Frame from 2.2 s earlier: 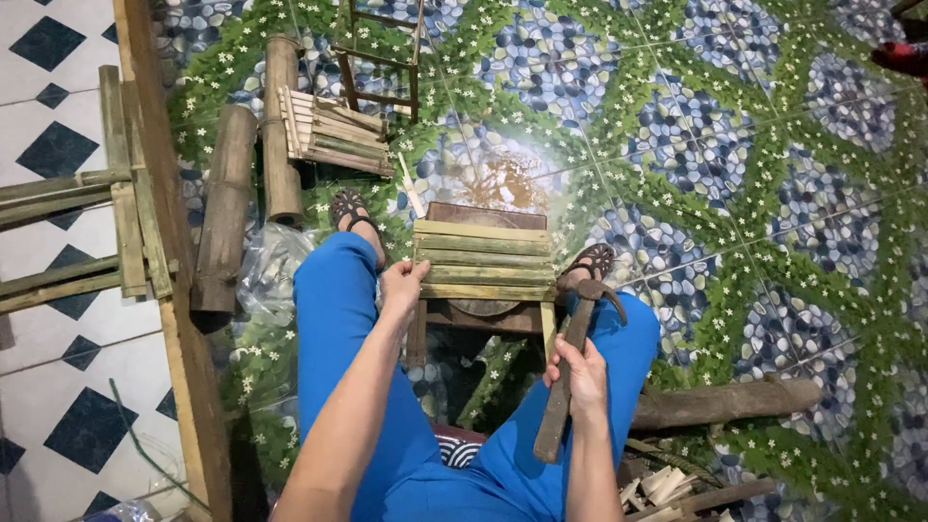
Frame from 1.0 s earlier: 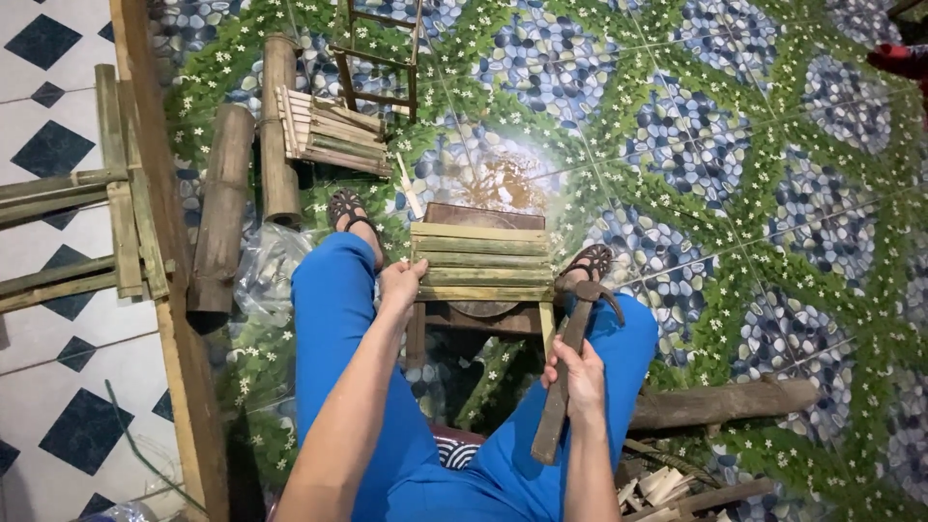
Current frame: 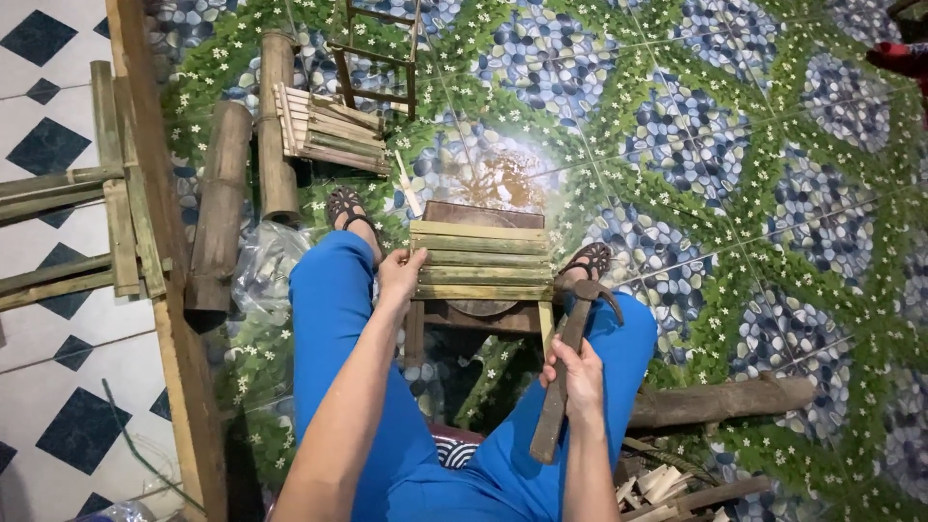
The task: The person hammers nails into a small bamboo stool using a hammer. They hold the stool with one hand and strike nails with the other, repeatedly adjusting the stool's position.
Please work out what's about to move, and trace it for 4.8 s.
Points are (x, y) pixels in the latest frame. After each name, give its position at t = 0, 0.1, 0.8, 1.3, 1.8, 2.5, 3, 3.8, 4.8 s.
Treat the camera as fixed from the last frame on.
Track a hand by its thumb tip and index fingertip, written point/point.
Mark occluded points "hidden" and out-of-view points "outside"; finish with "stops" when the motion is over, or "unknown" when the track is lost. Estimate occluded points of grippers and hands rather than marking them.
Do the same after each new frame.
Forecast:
claw hammer with wooden handle: (567, 355) (567, 354) (566, 355) (565, 354) (569, 355) (499, 298) (549, 290) (452, 268) (450, 278)
left hand: (425, 250)/(416, 255) (424, 255)/(418, 261) (424, 251)/(419, 265) (424, 250)/(420, 264) (424, 242)/(408, 260) (422, 240)/(420, 249) (418, 244)/(418, 253) (426, 244)/(427, 249) (388, 220)/(417, 235)
right hand: (552, 341)/(556, 338) (552, 340)/(556, 337) (551, 340)/(555, 338) (551, 340)/(556, 337) (559, 338)/(559, 336) (483, 300)/(494, 282) (537, 286)/(546, 270) (442, 275)/(449, 260) (438, 288)/(446, 274)

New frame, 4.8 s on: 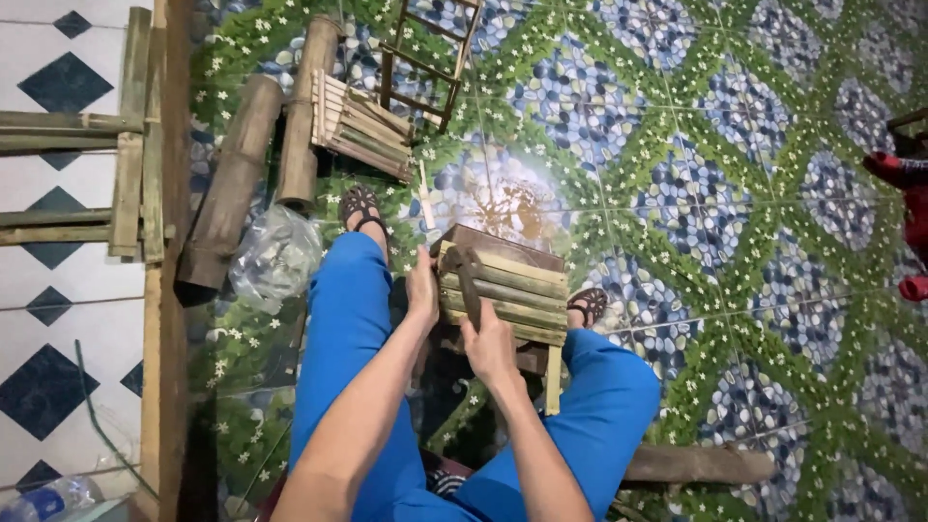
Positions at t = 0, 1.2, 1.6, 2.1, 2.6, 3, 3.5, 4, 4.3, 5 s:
claw hammer with wooden handle: (476, 312) (528, 378) (527, 377) (527, 380) (486, 377) (472, 366) (478, 348) (482, 329) (476, 315) (580, 350)
left hand: (424, 242)/(447, 260) (449, 286)/(444, 294) (448, 295)/(441, 303) (441, 303)/(436, 302) (424, 296)/(431, 308) (413, 294)/(431, 310) (429, 269)/(433, 282) (427, 257)/(434, 274) (430, 247)/(440, 263) (497, 272)/(489, 248)
right hand: (463, 320)/(471, 307) (514, 364)/(514, 368) (515, 365)/(514, 365) (515, 363)/(516, 368) (468, 374)/(474, 357) (453, 375)/(472, 354) (463, 350)/(470, 340) (467, 329)/(477, 317) (467, 314)/(472, 309) (572, 340)/(573, 342)

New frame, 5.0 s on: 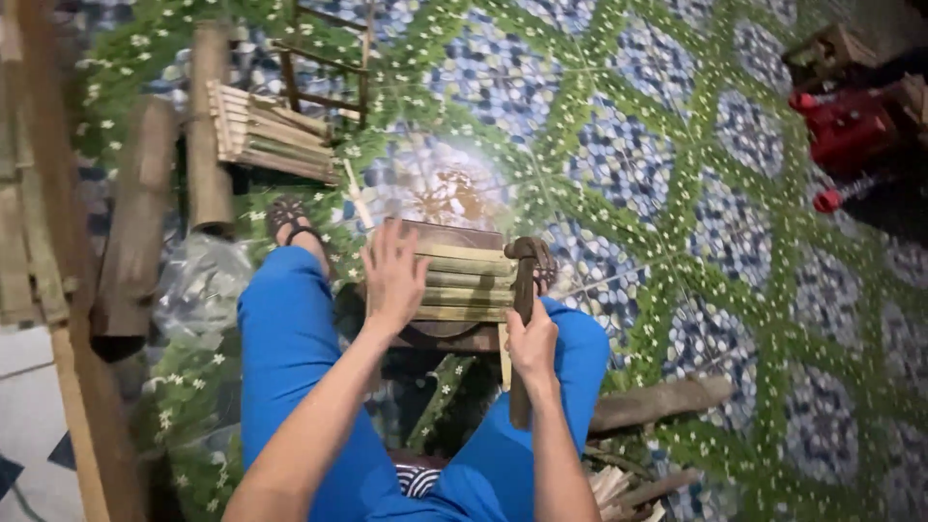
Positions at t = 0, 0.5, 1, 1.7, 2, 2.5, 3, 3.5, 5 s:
claw hammer with wooden handle: (522, 316) (518, 309) (520, 329) (521, 343) (526, 349) (524, 353) (532, 377) (531, 376) (516, 320)
left hand: (427, 255)/(414, 233) (465, 276)/(453, 243) stops
right hand: (513, 308)/(514, 310) (502, 308)/(511, 298) (516, 327)/(522, 319) (510, 338)/(519, 327) (517, 350)/(523, 341) (509, 352)/(515, 342) (522, 374)/(524, 367) (521, 371)/(523, 372) (507, 311)/(506, 314)

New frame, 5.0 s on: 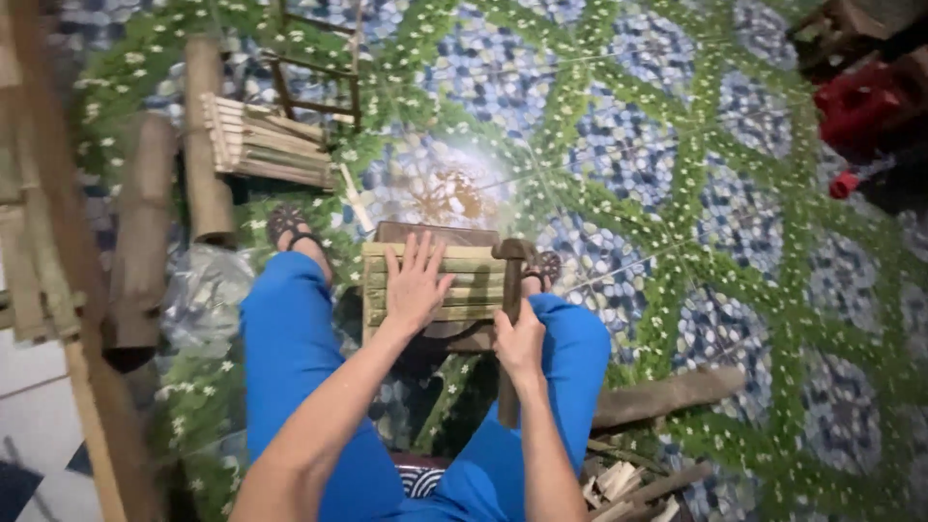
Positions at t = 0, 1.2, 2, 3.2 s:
claw hammer with wooden handle: (510, 319) (460, 343) (467, 358) (448, 363)
left hand: (454, 276)/(443, 246) (367, 245)/(376, 253) (370, 258)/(366, 281) (373, 287)/(376, 294)
right hand: (501, 310)/(500, 313) (444, 340)/(449, 343) (449, 351)/(458, 357) (435, 366)/(438, 349)

